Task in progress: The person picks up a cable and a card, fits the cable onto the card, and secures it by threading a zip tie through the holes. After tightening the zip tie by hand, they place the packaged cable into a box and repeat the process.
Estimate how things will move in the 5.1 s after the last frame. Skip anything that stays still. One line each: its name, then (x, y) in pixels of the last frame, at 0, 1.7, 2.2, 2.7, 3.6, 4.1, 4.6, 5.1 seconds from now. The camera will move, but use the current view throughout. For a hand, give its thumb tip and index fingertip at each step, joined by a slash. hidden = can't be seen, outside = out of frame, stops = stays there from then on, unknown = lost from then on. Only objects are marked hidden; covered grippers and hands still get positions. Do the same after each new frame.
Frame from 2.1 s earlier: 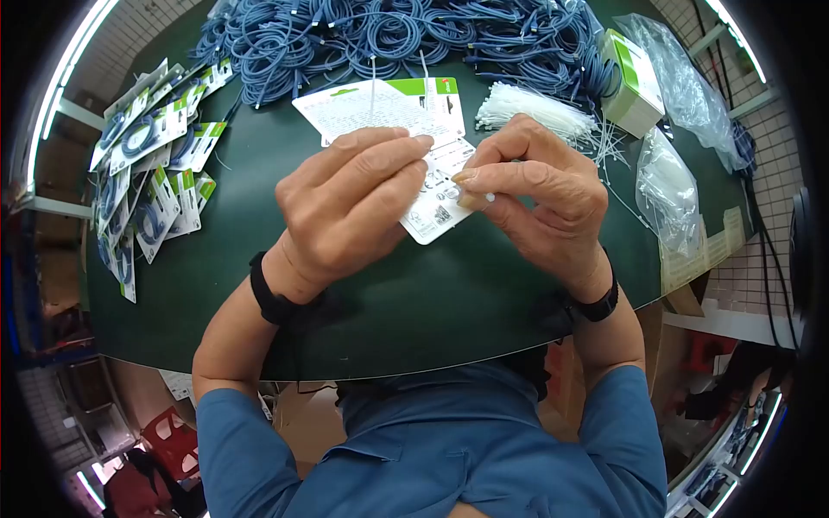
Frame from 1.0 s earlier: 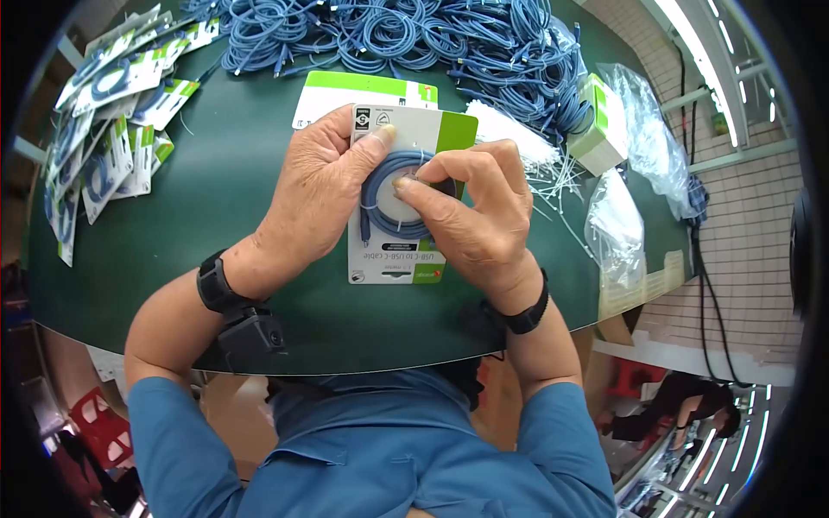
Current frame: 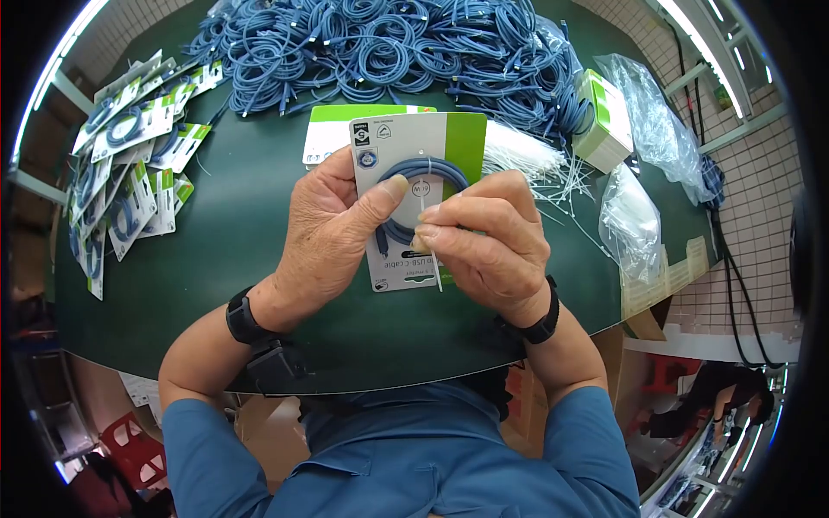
green and white card with blue cable attached: (414, 201) (419, 216) (419, 216) (419, 215) (418, 215) (414, 216) (444, 240) (448, 249)
white zip tie: (430, 243) (436, 203) (435, 215) (435, 215) (438, 215) (434, 201) (453, 227) (456, 234)
left hand: (399, 179)/(411, 149) (410, 195)/(416, 166) (410, 198)/(416, 167) unknown
right hand: (422, 235)/(427, 235) (446, 216)/(432, 204) (449, 220)/(439, 209) (443, 211)/(438, 203) (441, 202)/(438, 194) (453, 191)/(448, 177) (465, 186)/(445, 182) (455, 187)/(454, 188)

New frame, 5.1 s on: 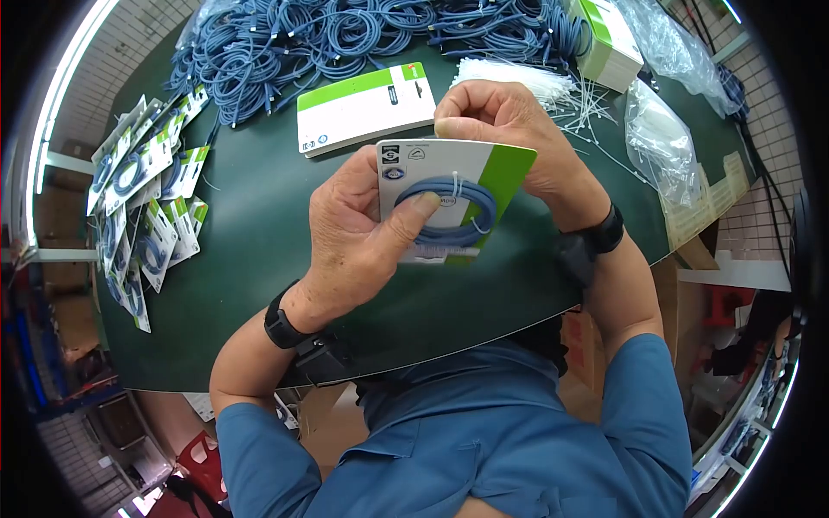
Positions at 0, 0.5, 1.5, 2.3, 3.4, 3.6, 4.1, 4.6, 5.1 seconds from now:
green and white card with blue cable attached: (447, 203) (458, 214) (397, 160) (401, 132) (408, 109) (284, 93) (160, 123) stops
white zip tie: (456, 185) (446, 203) (372, 116) (392, 79) hidden hidden hidden hidden hidden
left hand: (429, 195)/(423, 150) (444, 225)/(430, 191) (358, 131)/(351, 94) (409, 175)/(406, 144) (357, 182)/(375, 166) (236, 162)/(250, 138) (185, 144)/(192, 134) (241, 77)/(227, 63) (254, 78)/(238, 62)
right hand: (440, 135)/(444, 136) (425, 132)/(439, 132) (423, 140)/(401, 137) (418, 127)/(407, 115) (454, 90)/(424, 95) (446, 90)/(416, 100) (415, 131)/(401, 138) (416, 141)/(404, 150) (411, 163)/(407, 169)

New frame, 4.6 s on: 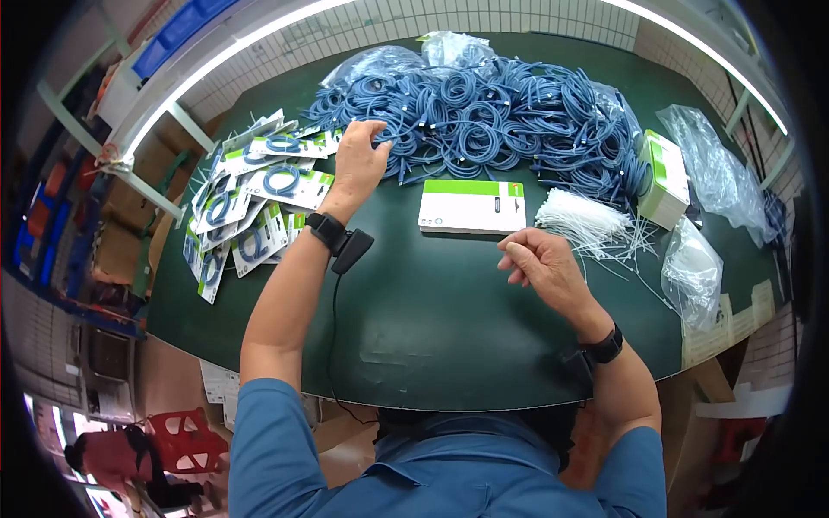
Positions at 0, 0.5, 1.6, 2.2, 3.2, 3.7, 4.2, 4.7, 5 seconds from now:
coiled blue USB cable: hidden (382, 116) (522, 226) (516, 235) (551, 192) (505, 232) (500, 234) (499, 236) (500, 246)
left hand: (391, 147)/(383, 131) (397, 150)/(389, 132) (524, 249)/(542, 228) (516, 254)/(506, 228) (522, 267)/(529, 256) (457, 206)/(491, 203) (448, 191)/(493, 188) (484, 207)/(500, 203) (501, 229)/(505, 206)
right hand: (511, 245)/(500, 249) (504, 259)/(500, 262) (526, 248)/(502, 255) (529, 238)/(506, 246) (575, 208)/(558, 189) (526, 230)/(510, 226) (533, 228)/(510, 212) (539, 220)/(513, 209) (519, 237)/(508, 256)

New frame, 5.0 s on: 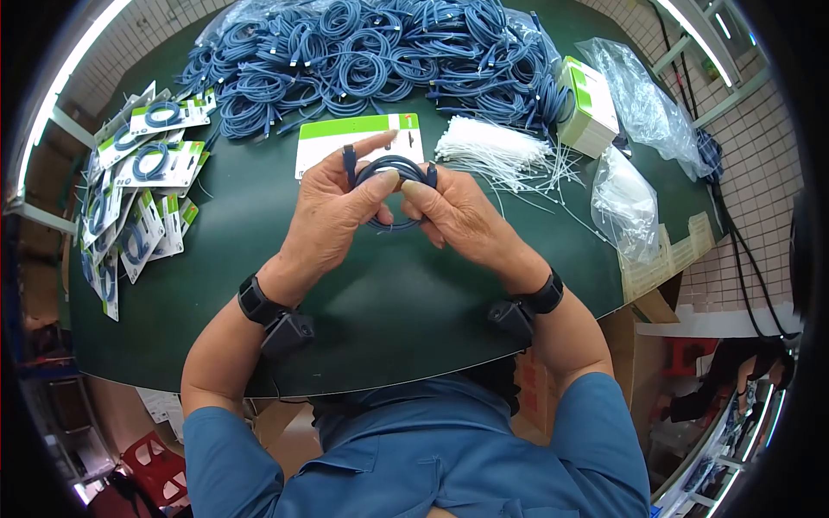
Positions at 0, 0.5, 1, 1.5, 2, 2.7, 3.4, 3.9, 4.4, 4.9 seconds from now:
coiled blue USB cable: (391, 192) (386, 205) (393, 219) (395, 220) (398, 207) (396, 212) (392, 214) (388, 217) (402, 166) (398, 165)
left hand: (389, 170)/(393, 141) (391, 178)/(396, 175) (400, 202)/(401, 192) (399, 211)/(416, 185) (398, 190)/(413, 173) (401, 196)/(407, 178) (393, 205)/(403, 188) (389, 216)/(392, 173) (446, 240)/(426, 156) (415, 225)/(431, 195)
right hand: (413, 178)/(404, 202) (403, 187)/(403, 206) (406, 204)/(414, 225) (408, 215)/(417, 237) (411, 196)/(420, 224) (407, 199)/(413, 221) (403, 210)/(410, 230) (401, 214)/(409, 233) (438, 168)/(432, 186) (430, 167)/(423, 171)

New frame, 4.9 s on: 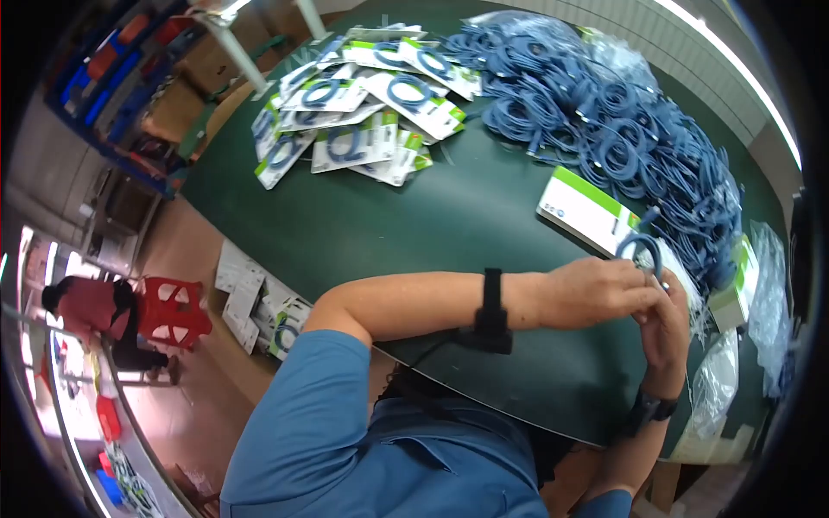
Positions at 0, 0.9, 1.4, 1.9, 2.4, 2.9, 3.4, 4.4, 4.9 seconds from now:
coiled blue USB cable: (640, 260) (638, 276) (649, 296) (667, 277) (680, 265) (693, 262) (650, 260) (633, 265) (626, 266)
green and white packaging card: (588, 211) (588, 211) (588, 211) (588, 211) (597, 218) (597, 210) (582, 276) (592, 268) (596, 257)
left hand: (628, 309)/(656, 297) (623, 307)/(642, 309) (616, 313)/(638, 321) (624, 285)/(648, 279) (588, 248)/(620, 198) (598, 221)/(616, 205) (593, 288)/(603, 286) (595, 280)/(603, 289) (600, 296)/(606, 297)
right hand: (654, 275)/(644, 273) (628, 307)/(637, 297) (643, 334)/(653, 307) (651, 311)/(661, 297) (665, 289)/(676, 280) (676, 283)/(686, 277) (635, 287)/(648, 279) (621, 296)/(634, 286) (613, 300)/(623, 286)

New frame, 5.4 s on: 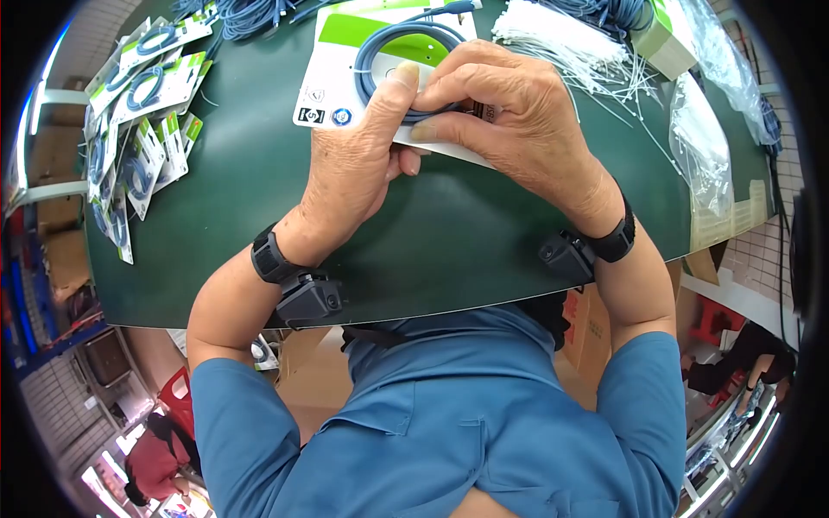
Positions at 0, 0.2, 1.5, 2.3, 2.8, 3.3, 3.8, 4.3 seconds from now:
coiled blue USB cable: (409, 71) (405, 74) (318, 47) outside outside outside outside (512, 160)
green and white packaging card: (403, 85) (400, 88) (348, 61) (385, 1) outside outside outside (545, 111)
left hand: (409, 76)/(418, 77) (396, 71)/(401, 67) (304, 56)/(312, 61) outside/(351, 9) outside outside outside (485, 117)/(505, 86)
right hand: (426, 133)/(426, 103) (425, 139)/(420, 107) (519, 38)/(524, 31) (516, 4)/outside outside outside outside outside

